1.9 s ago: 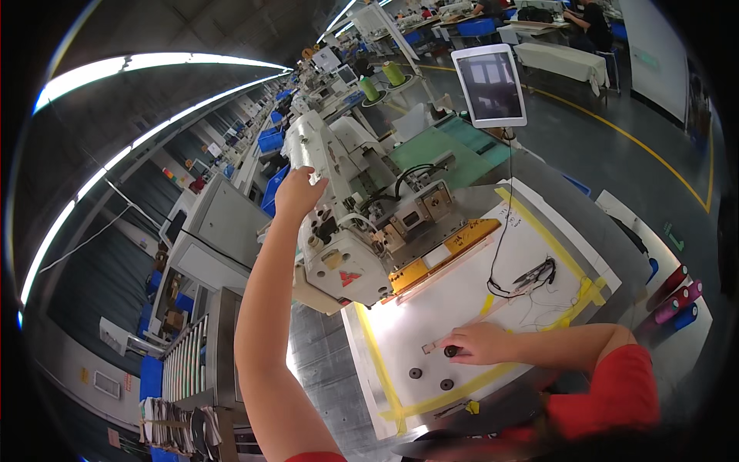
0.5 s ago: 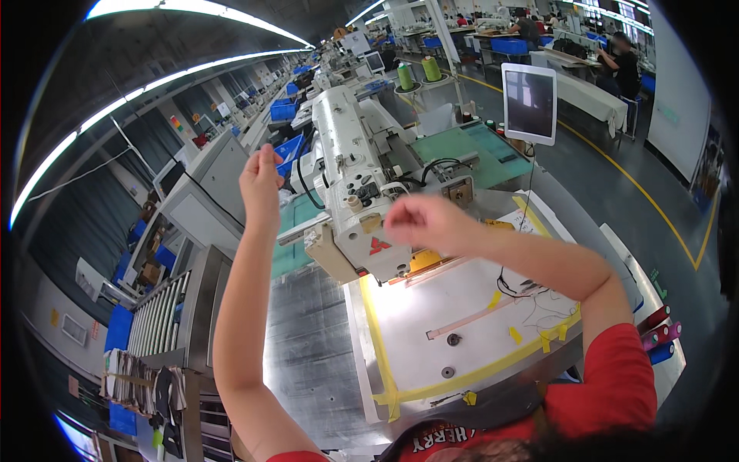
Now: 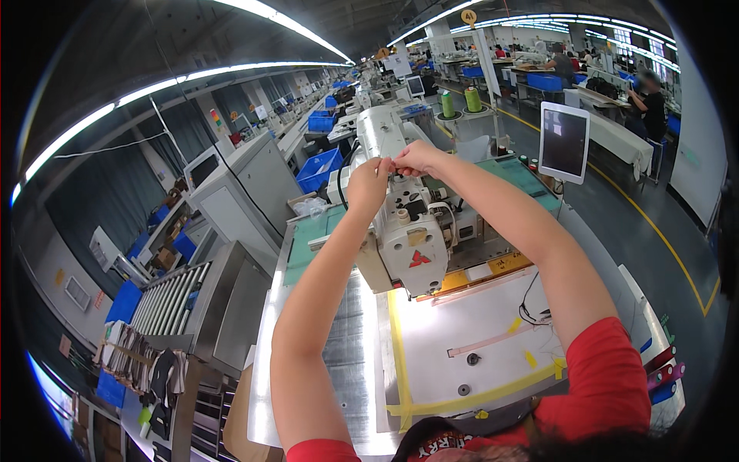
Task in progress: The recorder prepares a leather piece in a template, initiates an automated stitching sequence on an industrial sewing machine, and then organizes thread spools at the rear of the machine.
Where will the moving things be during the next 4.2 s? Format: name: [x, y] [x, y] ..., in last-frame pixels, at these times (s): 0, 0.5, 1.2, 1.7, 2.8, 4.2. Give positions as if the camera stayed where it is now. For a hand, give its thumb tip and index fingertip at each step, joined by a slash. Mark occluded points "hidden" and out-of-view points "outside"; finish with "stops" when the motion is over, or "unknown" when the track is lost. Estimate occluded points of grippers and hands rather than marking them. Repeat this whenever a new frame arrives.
small dark metal bobbin: [393, 169] [400, 166] [396, 171] hidden [408, 172] [408, 172]
thin sewing thread: [388, 162] [395, 158] [390, 159] [336, 181] [345, 251] hidden
left hand: [386, 156]/[388, 166] [391, 152]/[390, 165] [389, 152]/[388, 167] [310, 156]/[324, 180] [210, 393]/[242, 387] [210, 371]/[241, 379]
right hand: [389, 163]/[391, 167] [391, 162]/[391, 165] [389, 163]/[394, 168] [364, 194]/[358, 185] [342, 273]/[356, 269] [327, 282]/[338, 270]

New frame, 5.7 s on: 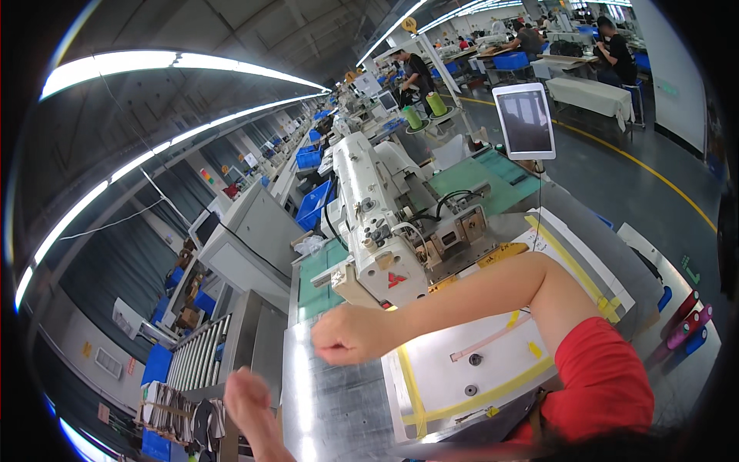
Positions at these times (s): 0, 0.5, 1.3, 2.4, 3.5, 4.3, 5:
thin sewing thread: [309, 349] [316, 249] [360, 215] [364, 210] [367, 223] [352, 229] [353, 223]
left hand: [230, 372]/[250, 385] [312, 264]/[319, 269] [345, 230]/[343, 241] [357, 209]/[357, 215] [365, 230]/[360, 248] [349, 231]/[335, 248] [349, 225]/[349, 231]
right hand: [323, 355]/[339, 347] [334, 227]/[321, 229] [379, 197]/[382, 195] [372, 208]/[376, 202] [379, 195]/[371, 193] [512, 269]/[509, 266] [563, 283]/[560, 281]

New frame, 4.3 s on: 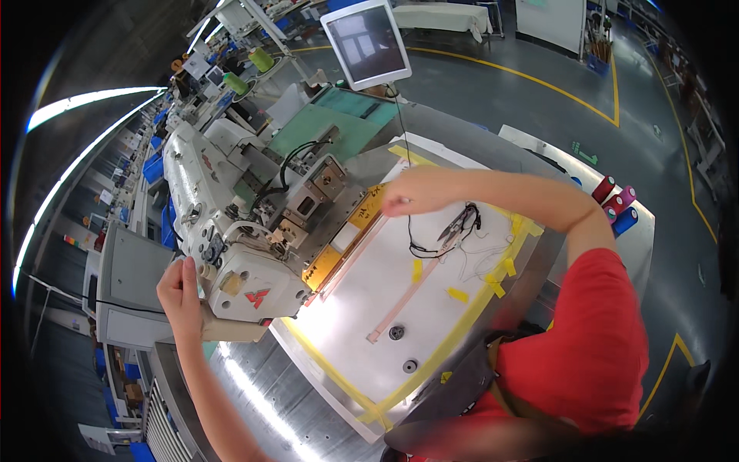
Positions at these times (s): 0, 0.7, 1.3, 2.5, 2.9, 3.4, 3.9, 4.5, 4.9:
black metal thread snips: [460, 224] [456, 209] hidden [437, 255] stops
left hand: [187, 257]/[183, 284] [183, 250]/[187, 256] [185, 251]/[185, 253] [241, 437]/[226, 435] [301, 382]/[293, 375] [311, 360]/[318, 368] [327, 303]/[315, 303] [322, 292]/[322, 298] [334, 305]/[320, 296]
right hand: [396, 216]/[390, 213] [461, 209]/[457, 208] [201, 222]/[208, 198] [312, 292]/[314, 289] [331, 308]/[335, 307] [374, 172]/[375, 169] [372, 140]/[368, 137] [348, 262]/[341, 258] [334, 294]/[333, 288]

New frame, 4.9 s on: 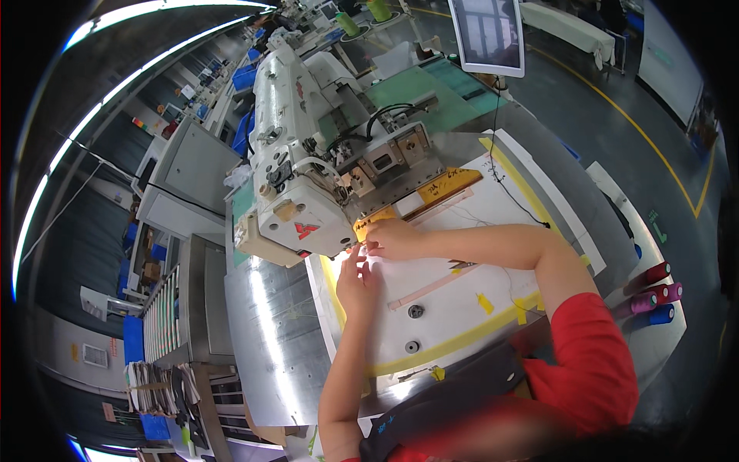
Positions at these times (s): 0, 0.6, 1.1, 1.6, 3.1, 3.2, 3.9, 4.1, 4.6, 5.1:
left hand: [368, 263]/[359, 251] [364, 276]/[364, 278] [364, 277]/[365, 277] [364, 279]/[366, 280] [368, 285]/[371, 290] stops
right hand: [372, 254]/[374, 248] [489, 89]/[488, 78] [492, 92]/[493, 86] [491, 91]/[489, 84] [509, 143]/[510, 140] [512, 133]/[513, 129] [518, 102]/[518, 96] [516, 101]/[515, 95] [518, 97]/[517, 90] [505, 92]/[505, 84]

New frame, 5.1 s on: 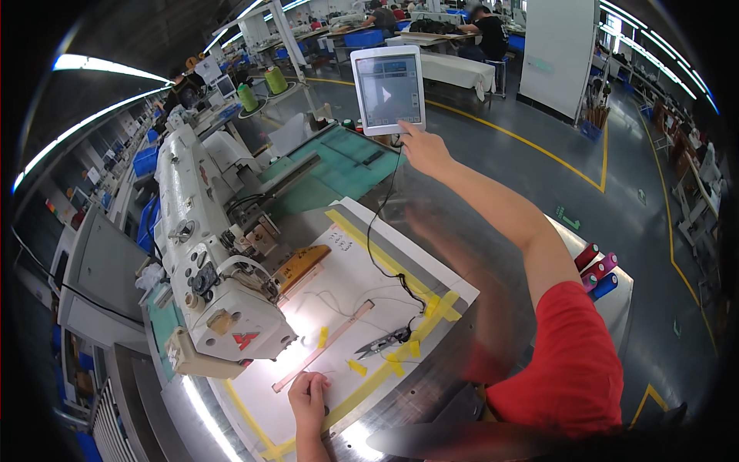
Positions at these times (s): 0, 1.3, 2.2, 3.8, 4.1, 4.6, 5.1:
left hand: [317, 376]/[324, 379] [319, 369]/[326, 370] [320, 372]/[327, 375] [335, 382]/[339, 383] stops
right hand: [406, 148]/[405, 141] [408, 286]/[403, 283] [412, 288]/[407, 285] stops

